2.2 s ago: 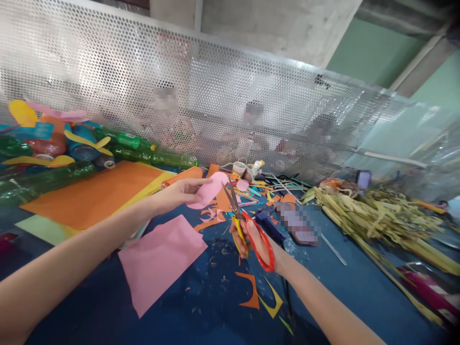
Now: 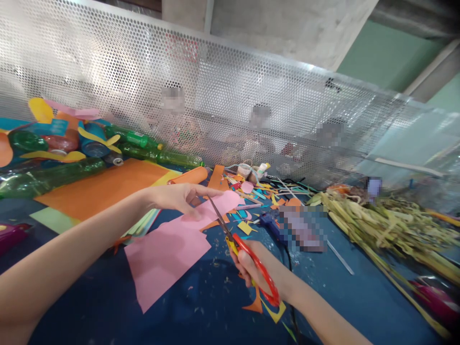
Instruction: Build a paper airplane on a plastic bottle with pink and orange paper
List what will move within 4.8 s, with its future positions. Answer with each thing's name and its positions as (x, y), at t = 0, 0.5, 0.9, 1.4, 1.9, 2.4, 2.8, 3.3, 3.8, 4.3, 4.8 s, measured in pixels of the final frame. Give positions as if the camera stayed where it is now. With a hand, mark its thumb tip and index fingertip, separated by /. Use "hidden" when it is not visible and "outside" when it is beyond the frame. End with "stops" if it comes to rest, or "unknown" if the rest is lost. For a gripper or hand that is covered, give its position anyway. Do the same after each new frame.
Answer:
red and yellow scissors: (239, 247) (238, 247) (237, 246) (237, 254) (240, 228) (237, 224) stops
large pink paper sheet: (165, 259) (165, 259) (165, 259) (165, 259) (165, 259) (165, 259) (165, 259) (165, 259) (180, 226) (199, 213) (196, 211)
rounded pink paper cutout: (211, 209) (210, 210) (209, 210) (193, 219) (192, 213) (196, 238) (202, 230) (205, 243) (205, 243) (205, 243) (204, 230)
rounded pink paper cutout: hidden hidden hidden (217, 202) (212, 200) (229, 232) (221, 243) (220, 257) (219, 259) (218, 258) (214, 245)
left hand: (204, 222)/(228, 195) (201, 222)/(225, 196) (201, 223)/(225, 196) (196, 220)/(218, 195) (194, 218)/(214, 194) (197, 240)/(226, 221) (203, 232)/(218, 217) (205, 235)/(206, 221) (190, 213)/(202, 204) (204, 197)/(214, 191) (199, 232)/(208, 218)
right hand: (237, 250)/(241, 267) (236, 249)/(245, 269) (232, 249)/(245, 267) (225, 262)/(248, 262) (243, 233)/(245, 222) (237, 230)/(237, 218) (231, 233)/(228, 225) (223, 243)/(226, 246) (224, 245)/(227, 250) (224, 244)/(225, 248) (219, 235)/(218, 237)

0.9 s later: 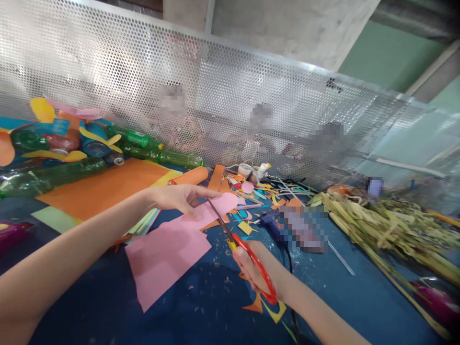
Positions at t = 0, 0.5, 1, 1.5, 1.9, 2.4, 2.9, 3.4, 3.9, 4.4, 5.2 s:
red and yellow scissors: (238, 246) (237, 254) (239, 228) (243, 226) stops
large pink paper sheet: (165, 258) (165, 258) (165, 258) (165, 258) (165, 258) (165, 258) (181, 226) (199, 213) (196, 211) stops
rounded pink paper cutout: (209, 210) (193, 219) (193, 212) (197, 238) (202, 230) (206, 243) (206, 243) (206, 243) (205, 230) (196, 231) (216, 233)
rounded pink paper cutout: hidden (218, 201) (213, 200) (229, 232) (222, 243) (220, 257) (219, 259) (218, 258) (214, 245) (212, 234) hidden
small pink paper strip: hidden (239, 201) (239, 201) (239, 201) (239, 201) (239, 201) (239, 201) (239, 201) (239, 201) (239, 201) (242, 192)
left hand: (202, 223)/(226, 196) (197, 220)/(218, 195) (195, 217)/(215, 194) (198, 240)/(226, 221) (203, 232)/(219, 217) (205, 235)/(206, 221) (190, 213)/(202, 204) (204, 197)/(215, 191) (199, 232)/(208, 218) (183, 218)/(193, 210) (207, 255)/(217, 232)
right hand: (233, 249)/(246, 267) (225, 262)/(249, 262) (244, 233)/(246, 222) (237, 230)/(238, 218) (231, 233)/(228, 225) (223, 243)/(226, 246) (224, 245)/(227, 250) (224, 244)/(225, 248) (219, 235)/(218, 237) (220, 223)/(220, 224) (240, 187)/(240, 186)

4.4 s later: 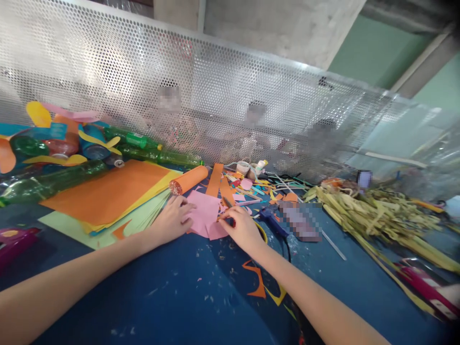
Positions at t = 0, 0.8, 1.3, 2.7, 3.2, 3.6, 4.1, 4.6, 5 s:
rounded pink paper cutout: (201, 228) (220, 229) stops
small pink paper strip: (239, 197) (242, 189) (220, 225) (219, 245) (214, 248) (216, 244) (216, 241) (212, 231) (211, 222)
left hand: (188, 217)/(197, 208) (213, 249)/(221, 228) (210, 245)/(214, 229) (204, 245)/(209, 249) (201, 251)/(208, 256) (207, 247)/(211, 248) (207, 246)/(212, 250) (211, 231)/(211, 236) (208, 220)/(211, 224)
right hand: (224, 220)/(223, 220) (240, 185)/(240, 184) (224, 228)/(222, 224) (233, 246)/(221, 245) (220, 257)/(219, 256) (220, 253)/(221, 254) (224, 248)/(221, 250) (239, 227)/(241, 225) (244, 228)/(250, 228)

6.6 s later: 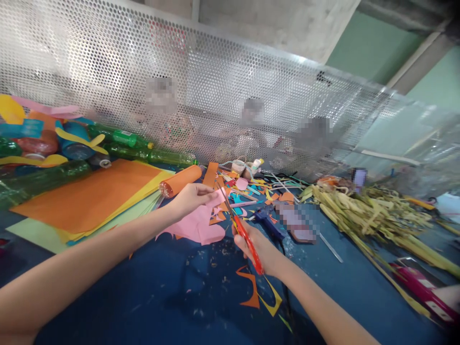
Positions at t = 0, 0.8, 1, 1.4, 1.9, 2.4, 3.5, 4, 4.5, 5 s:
red and yellow scissors: (239, 230) (244, 228) (244, 228) (244, 228) (239, 222) stops
small pink paper strip: (216, 198) (221, 195) (221, 195) (221, 195) (217, 207) (210, 259) (207, 254) stops
left hand: (219, 195)/(219, 197) (222, 192)/(223, 194) (223, 192)/(224, 194) (223, 192)/(224, 194) (216, 207)/(220, 206) (204, 267)/(211, 267) (200, 260)/(204, 262) (198, 261)/(201, 264) (201, 256)/(205, 259) (198, 253)/(197, 258)
right hand: (231, 235)/(235, 239) (234, 230)/(236, 235) (235, 230)/(236, 235) (234, 230)/(241, 238) (241, 226)/(244, 222) (215, 271)/(215, 265) (213, 263)/(211, 262) (214, 259)/(214, 261) (213, 255)/(212, 260) (214, 255)/(212, 258)

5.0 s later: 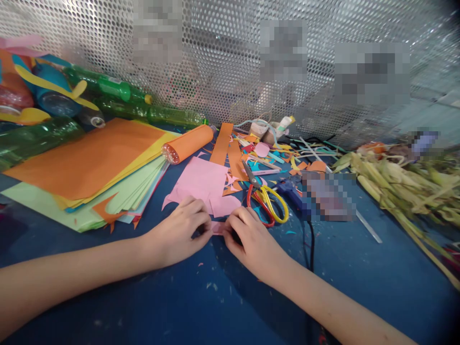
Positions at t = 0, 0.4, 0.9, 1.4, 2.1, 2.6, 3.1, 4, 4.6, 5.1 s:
left hand: (209, 229)/(209, 233) (213, 232)/(223, 233) (216, 234)/(219, 233) (215, 232)/(218, 232) (214, 234)/(219, 233) stops

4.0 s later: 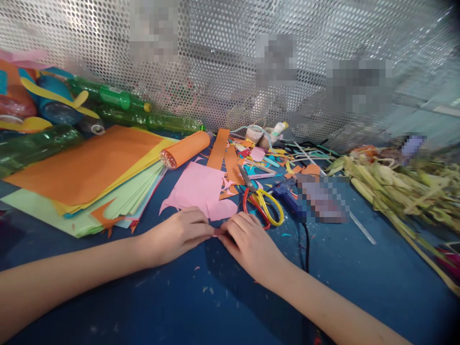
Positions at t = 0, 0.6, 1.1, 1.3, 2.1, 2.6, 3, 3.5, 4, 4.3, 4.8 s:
small pink paper strip: (217, 232) (217, 232) (217, 231) (217, 231) (217, 231) (216, 230) (217, 229) (238, 233) (236, 223) (246, 200) (243, 195)
left hand: (209, 236)/(217, 237) (210, 236)/(215, 236) (207, 236)/(218, 234) (208, 237)/(217, 235) (208, 235)/(214, 235) (212, 231)/(214, 233) (215, 233)/(211, 233) (220, 244)/(230, 250) (221, 230)/(237, 236) (247, 198)/(247, 195) (245, 195)/(244, 189)
right hand: (221, 234)/(222, 235) (222, 231)/(225, 235) (222, 232)/(223, 233) (223, 233)/(221, 234) (222, 233)/(221, 234) (221, 232)/(222, 233) (221, 232)/(222, 233) (240, 210)/(234, 231) (235, 225)/(233, 224) (248, 204)/(245, 204) (246, 205)/(244, 205)

